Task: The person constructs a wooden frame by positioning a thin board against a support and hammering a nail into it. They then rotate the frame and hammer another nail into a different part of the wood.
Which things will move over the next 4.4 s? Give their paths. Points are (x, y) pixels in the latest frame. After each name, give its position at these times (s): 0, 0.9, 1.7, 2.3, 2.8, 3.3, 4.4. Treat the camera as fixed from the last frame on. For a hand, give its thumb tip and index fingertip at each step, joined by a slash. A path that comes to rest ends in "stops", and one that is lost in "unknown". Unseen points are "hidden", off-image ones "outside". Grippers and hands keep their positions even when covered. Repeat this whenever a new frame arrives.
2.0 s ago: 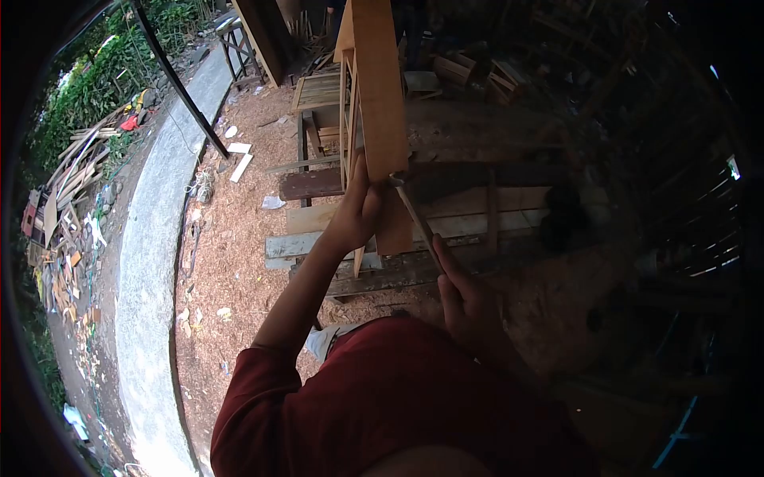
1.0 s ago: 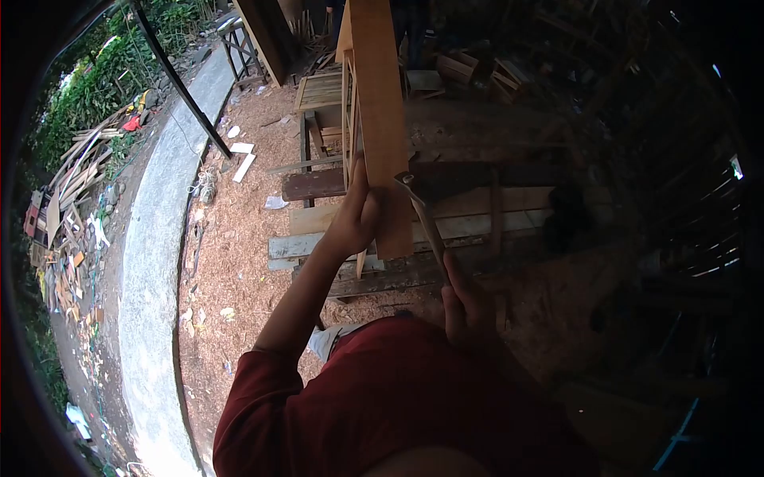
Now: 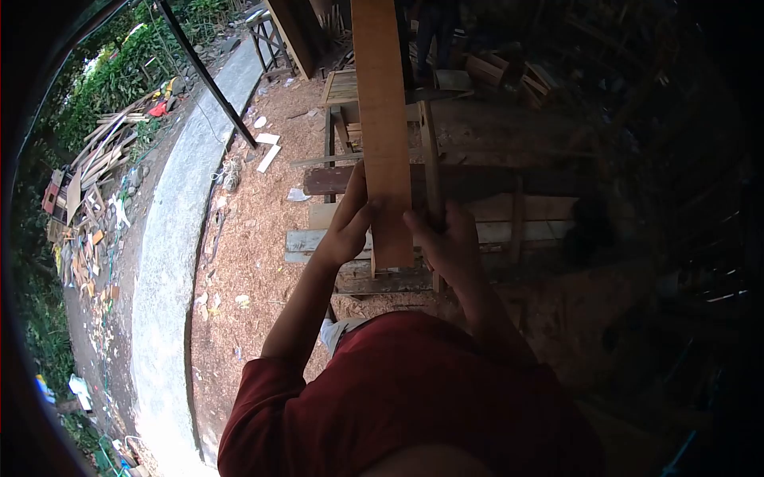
wooden frame with thin board: (384, 125) (330, 163) (301, 210) (325, 174) (332, 183) (332, 185) (356, 177)
hammer with wooden handle: (431, 167) (384, 170) (350, 174) (374, 175) (385, 196) (382, 212) (361, 249)
left hand: (377, 202)/(370, 157) (329, 208)/(305, 190) (286, 201)/(289, 192) (324, 203)/(325, 169) (324, 201)/(332, 168) (325, 205)/(333, 173) (357, 199)/(352, 169)
right hand: (408, 215)/(414, 216) (383, 214)/(380, 210) (359, 223)/(349, 205) (379, 218)/(367, 209) (397, 232)/(384, 230) (395, 256)/(385, 247) (405, 277)/(380, 273)

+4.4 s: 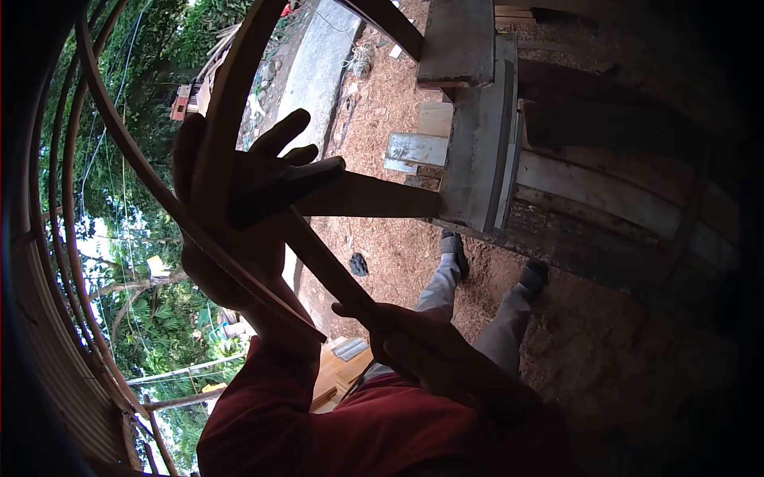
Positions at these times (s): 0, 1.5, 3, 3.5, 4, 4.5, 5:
wooden frame with thin board: (221, 143) (230, 141) (154, 45) (130, 28) hidden (132, 23) (200, 96)
hammer with wooden handle: (320, 256) (387, 232) (687, 399) outside (491, 473) (641, 256) (494, 156)
left hand: (192, 220)/(228, 118) (249, 190)/(273, 125) (186, 232)/(201, 123) (167, 262)/(180, 115) (98, 315)/(112, 95) (129, 240)/(192, 67) (180, 187)/(238, 112)
right hand: (383, 340)/(352, 307) (414, 309)/(372, 295) outside/(577, 410) outside/(417, 454) outside/(394, 420) (527, 444)/(489, 348) (456, 172)/(483, 181)

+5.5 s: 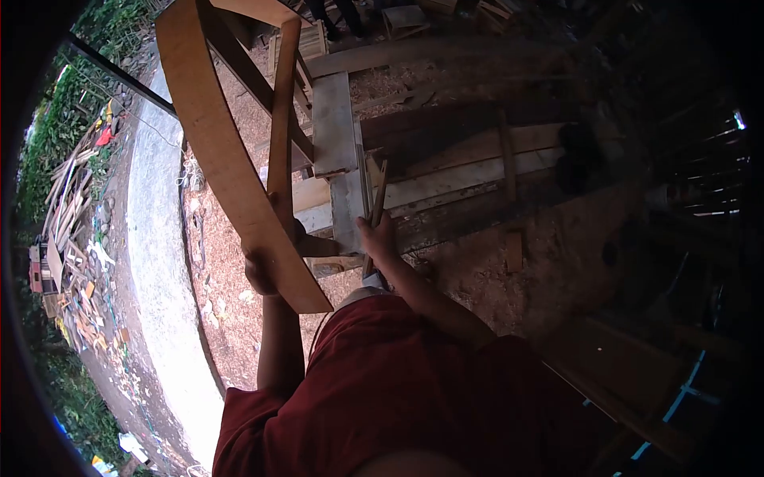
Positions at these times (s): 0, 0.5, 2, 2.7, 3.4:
wooden frame with thin board: (239, 149) (234, 171) (336, 204) (296, 174) (256, 184)
hammer with wooden handle: (378, 200) (382, 220) (404, 221) (426, 229) (395, 226)
left hand: (234, 263)/(259, 227) (232, 285)/(260, 237) (322, 322)/(311, 226) (273, 282)/(303, 224) (249, 296)/(275, 248)
right hand: (357, 218)/(368, 217) (358, 238)/(369, 240) (380, 245)/(391, 245) (408, 246)/(415, 246) (367, 246)/(378, 244)

